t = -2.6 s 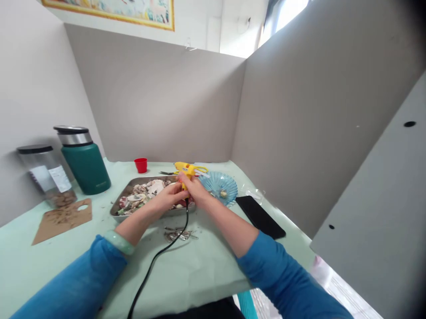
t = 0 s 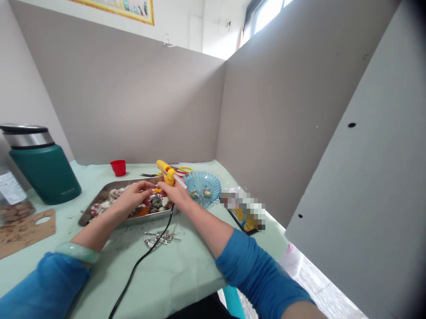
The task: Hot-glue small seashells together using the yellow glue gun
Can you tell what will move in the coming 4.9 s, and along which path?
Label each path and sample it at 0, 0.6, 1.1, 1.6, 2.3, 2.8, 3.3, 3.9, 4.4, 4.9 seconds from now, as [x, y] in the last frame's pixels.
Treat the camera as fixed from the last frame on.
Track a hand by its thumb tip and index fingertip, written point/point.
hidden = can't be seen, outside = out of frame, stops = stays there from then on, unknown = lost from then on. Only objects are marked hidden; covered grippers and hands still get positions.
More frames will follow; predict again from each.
left hand: [156, 190]/[154, 188] [156, 189]/[156, 182] [154, 188]/[154, 183] [145, 182]/[144, 184] [153, 197]/[156, 193] [148, 193]/[149, 188] [136, 200]/[144, 196] [139, 201]/[143, 199] [142, 195]/[147, 193] [156, 183]/[151, 185]

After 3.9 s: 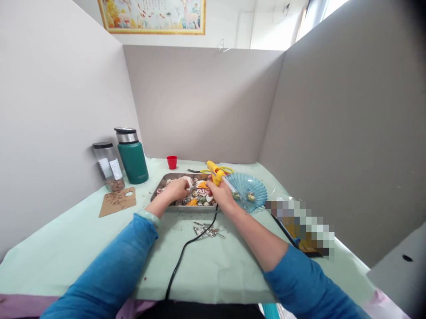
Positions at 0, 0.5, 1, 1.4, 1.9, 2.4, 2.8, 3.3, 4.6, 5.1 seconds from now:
yellow hot glue gun: [216, 173] [217, 173] [214, 172] [211, 172] [207, 173] [209, 173] [209, 173] [213, 174] stops
left hand: [188, 192]/[190, 191] [191, 188]/[195, 187] [205, 179]/[200, 180] [207, 181]/[201, 182] [205, 183]/[204, 180] [200, 188]/[202, 181] [204, 180]/[204, 182] [203, 180]/[201, 179] [196, 176]/[197, 176] [196, 176]/[197, 176]

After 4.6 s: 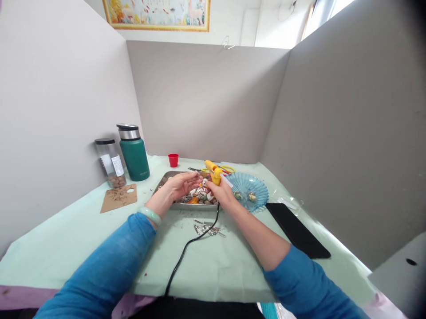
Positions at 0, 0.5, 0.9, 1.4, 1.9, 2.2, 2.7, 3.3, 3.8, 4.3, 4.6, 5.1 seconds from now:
small seashell craft piece: [204, 182] [200, 178] [204, 179] [203, 179] [191, 169] stops
left hand: [197, 174]/[198, 174] [197, 175]/[198, 174] [204, 178]/[206, 178] [201, 178]/[202, 177] [194, 169]/[189, 168] [194, 167]/[190, 167] [193, 167]/[189, 167] stops
right hand: [206, 181]/[207, 176] [205, 179]/[208, 175] [205, 179]/[210, 175] [205, 178]/[210, 176] [207, 173]/[204, 181] [205, 175]/[203, 182] [204, 176]/[202, 184] [203, 177]/[202, 185] stops

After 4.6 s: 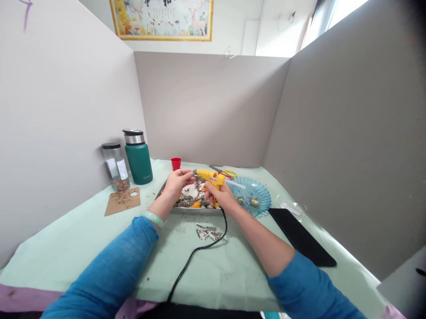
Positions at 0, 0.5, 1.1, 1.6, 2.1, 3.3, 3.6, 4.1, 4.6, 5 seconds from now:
yellow hot glue gun: [214, 179] [215, 179] [214, 179] [215, 178] [214, 180] [214, 180] [215, 179] [214, 180] [215, 180] [223, 176]
right hand: [205, 182]/[204, 192] [205, 182]/[204, 193] [205, 182]/[204, 194] [205, 183]/[205, 196] [204, 183]/[204, 197] [205, 183]/[205, 196] [205, 183]/[205, 196] [204, 184]/[204, 196] [203, 183]/[204, 196] [211, 176]/[213, 181]

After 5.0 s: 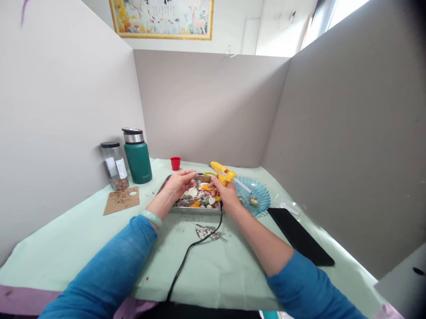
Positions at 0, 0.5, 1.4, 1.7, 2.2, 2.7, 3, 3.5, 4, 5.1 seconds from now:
small seashell craft piece: [196, 174] [206, 183] [211, 182] [210, 182] [210, 183] [209, 182] [209, 183] [209, 183] [208, 184] [208, 180]
left hand: [197, 174]/[195, 173] [207, 186]/[206, 184] [204, 196]/[205, 193] [208, 187]/[206, 183] [207, 182]/[207, 181] [209, 186]/[205, 179] [208, 186]/[206, 178] [208, 185]/[208, 179] [210, 186]/[208, 181] [207, 182]/[206, 178]
right hand: [211, 176]/[212, 181] [207, 184]/[208, 181] [212, 181]/[216, 177] [211, 182]/[215, 177] [211, 182]/[214, 178] [211, 181]/[214, 179] [210, 182]/[213, 179] [210, 183]/[212, 179] [210, 183]/[212, 180] [211, 179]/[214, 179]

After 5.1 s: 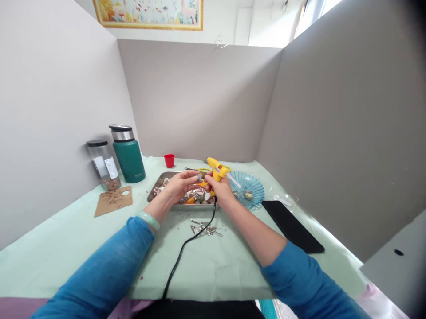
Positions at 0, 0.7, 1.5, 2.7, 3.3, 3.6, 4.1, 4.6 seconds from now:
left hand: [201, 179]/[199, 174] [204, 181]/[203, 177] [204, 178]/[203, 176] [201, 203]/[199, 203] [194, 194]/[196, 197] [196, 195]/[200, 196] [198, 195]/[200, 197] [198, 191]/[199, 194]

